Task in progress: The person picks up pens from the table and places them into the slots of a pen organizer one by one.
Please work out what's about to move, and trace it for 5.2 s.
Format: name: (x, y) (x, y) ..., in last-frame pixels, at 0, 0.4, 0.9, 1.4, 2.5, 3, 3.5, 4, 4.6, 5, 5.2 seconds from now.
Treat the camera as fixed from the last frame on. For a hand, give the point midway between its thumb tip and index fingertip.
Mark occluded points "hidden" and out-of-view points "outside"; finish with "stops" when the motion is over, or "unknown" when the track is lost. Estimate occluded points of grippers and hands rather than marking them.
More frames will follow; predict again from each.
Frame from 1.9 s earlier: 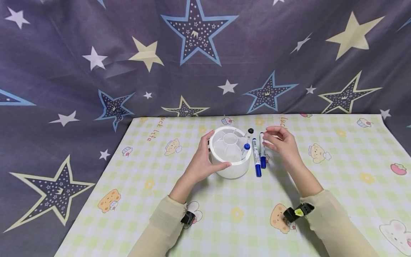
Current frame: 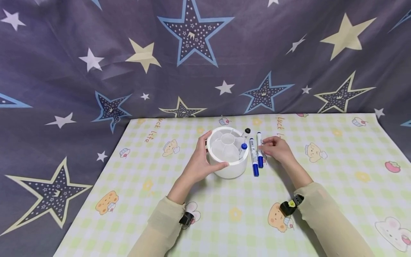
white marker with blue cap: (259, 150) (259, 150) (259, 150) (261, 150) (260, 147) (261, 147) (262, 145) (263, 143) (264, 139) (265, 133) (265, 130)
right hand: (255, 144) (255, 146) (255, 146) (255, 146) (256, 144) (256, 143) (257, 142) (258, 140) (259, 137) (259, 132) (259, 130)

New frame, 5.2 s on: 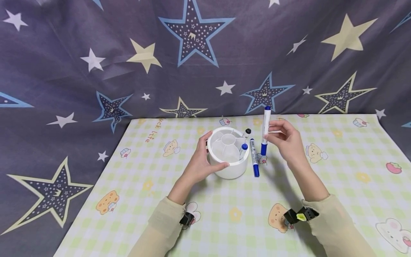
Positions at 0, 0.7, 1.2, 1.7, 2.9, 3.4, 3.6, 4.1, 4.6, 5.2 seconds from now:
white marker with blue cap: (265, 131) (265, 120) (263, 117) (257, 117) (248, 108) (242, 115) (240, 117) (231, 128) stops
right hand: (259, 130) (259, 119) (257, 118) (253, 119) (244, 110) (240, 114) (238, 115) (236, 118) (243, 121) (250, 126)

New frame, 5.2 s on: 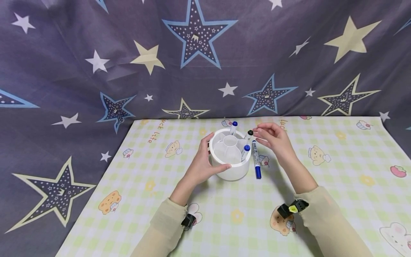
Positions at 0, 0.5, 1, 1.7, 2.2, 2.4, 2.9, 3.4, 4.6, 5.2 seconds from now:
white marker with blue cap: (256, 159) (256, 159) (256, 159) (256, 159) (256, 159) (257, 160) (259, 159) (260, 157) (262, 150) (264, 146)
right hand: (252, 128) (253, 133) (255, 137) (251, 145) (250, 147) (250, 147) (252, 147) (254, 145) (257, 139) (261, 134)

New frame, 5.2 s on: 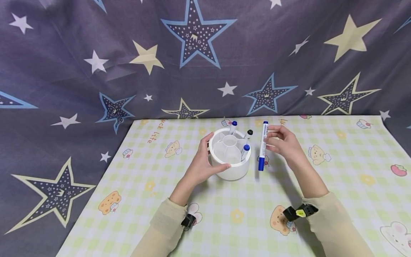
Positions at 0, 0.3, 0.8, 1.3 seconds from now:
white marker with blue cap: (263, 146) (265, 142) (267, 136) (267, 120)
right hand: (260, 134) (264, 131) (267, 124) (269, 111)

